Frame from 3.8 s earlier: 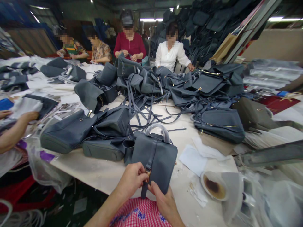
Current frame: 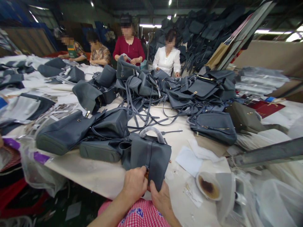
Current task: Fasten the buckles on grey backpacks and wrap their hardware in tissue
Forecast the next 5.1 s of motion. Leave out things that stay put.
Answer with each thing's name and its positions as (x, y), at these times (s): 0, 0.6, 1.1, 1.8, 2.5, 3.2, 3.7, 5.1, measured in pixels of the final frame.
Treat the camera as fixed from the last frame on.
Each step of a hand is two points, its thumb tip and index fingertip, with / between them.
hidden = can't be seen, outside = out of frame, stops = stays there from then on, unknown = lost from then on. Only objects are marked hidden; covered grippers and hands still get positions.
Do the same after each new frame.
grey backpack with gold buckle: (148, 160) (150, 159) (148, 156) (148, 157) (148, 156) (146, 154) stops
left hand: (143, 178)/(146, 179) (145, 177)/(144, 182) (145, 173)/(142, 178) (145, 171)/(142, 175) (138, 168)/(137, 173) (145, 172)/(144, 178) (108, 184)/(113, 186) (108, 176)/(114, 164)
right hand: (150, 180)/(152, 179) (148, 173)/(149, 169) (146, 168)/(146, 166) (144, 171)/(145, 168) (147, 169)/(146, 168) (144, 165)/(143, 168) (151, 159)/(150, 157) (154, 155)/(152, 155)

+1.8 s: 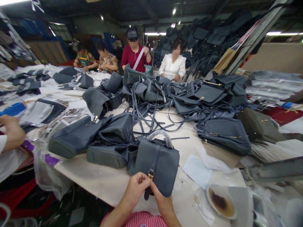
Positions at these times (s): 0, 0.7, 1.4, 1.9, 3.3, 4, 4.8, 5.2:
grey backpack with gold buckle: (154, 165) (155, 164) (153, 162) (155, 161) (156, 162) (153, 160) (151, 169) (150, 171)
left hand: (152, 180)/(148, 183) (145, 176)/(143, 182) (152, 181)/(150, 188) (114, 191)/(118, 193) (113, 182)/(119, 169) (140, 156)/(146, 152) (141, 167)/(142, 166) (144, 170)/(145, 173)
right hand: (150, 179)/(151, 176) (154, 178)/(152, 176) (150, 174)/(149, 176) (158, 167)/(156, 165) (162, 164)/(159, 163) (181, 133)/(172, 133) (148, 158)/(147, 159) (150, 163)/(149, 162)

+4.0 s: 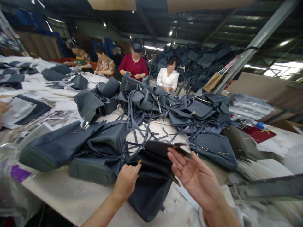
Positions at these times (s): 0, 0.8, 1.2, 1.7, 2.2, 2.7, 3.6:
grey backpack with gold buckle: (151, 180) (147, 191) (146, 194) (144, 181) (147, 177) (147, 183) (144, 185)
left hand: (135, 173)/(141, 168) (136, 189)/(138, 187) (138, 192)/(140, 196) (133, 172)/(139, 165) (163, 175)/(166, 180) (168, 192)/(169, 201) (168, 206)/(166, 215)
right hand: (184, 154)/(173, 151) (145, 177)/(143, 178) (147, 183)/(145, 182) (135, 188)/(133, 183) (134, 217)/(134, 209) (176, 196)/(171, 194) (170, 207)/(172, 212)

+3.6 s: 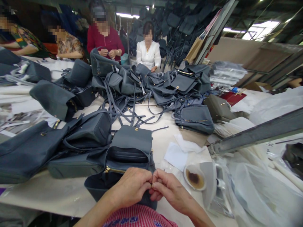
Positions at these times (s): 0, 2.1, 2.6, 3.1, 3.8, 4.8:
grey backpack with gold buckle: (125, 172) (54, 141) stops
grey backpack with gold buckle: (195, 118) (195, 118) (183, 121) (153, 129) (137, 177) (136, 176)
right hand: (150, 184)/(153, 187) (169, 123)/(166, 123) unknown

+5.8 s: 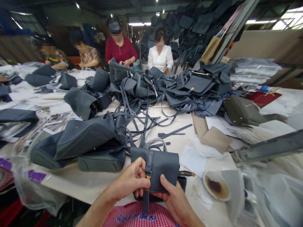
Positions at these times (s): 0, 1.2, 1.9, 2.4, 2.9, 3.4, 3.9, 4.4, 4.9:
left hand: (152, 184)/(144, 171) (152, 186)/(145, 176) (152, 188)/(145, 179) (152, 191)/(146, 181) (149, 191)/(152, 190) (148, 190)/(144, 193) (151, 194)/(145, 188) (154, 196)/(148, 188) (152, 189)/(150, 185)
right hand: (161, 174)/(156, 172) (161, 177)/(155, 175) (162, 180)/(155, 176) (162, 180)/(154, 176) (162, 181)/(154, 178) (161, 178)/(153, 177) stops

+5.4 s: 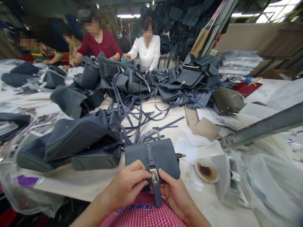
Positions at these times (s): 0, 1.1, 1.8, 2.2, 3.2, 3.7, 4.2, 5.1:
grey backpack with gold buckle: (152, 163) (151, 164) (151, 164) (151, 165) (149, 167) (148, 161) (144, 168) (132, 173)
left hand: (146, 179)/(153, 183) (152, 186)/(152, 187) (151, 180)/(147, 184) (148, 179)/(153, 183) (156, 178)/(154, 182) (142, 208)/(148, 189) (140, 189)/(136, 208) (133, 207)/(131, 224)
right hand: (157, 169)/(153, 169) (156, 171)/(154, 173) (155, 171)/(153, 171) (156, 172)/(152, 172) (154, 176)/(154, 175) (150, 170)/(144, 169) unknown

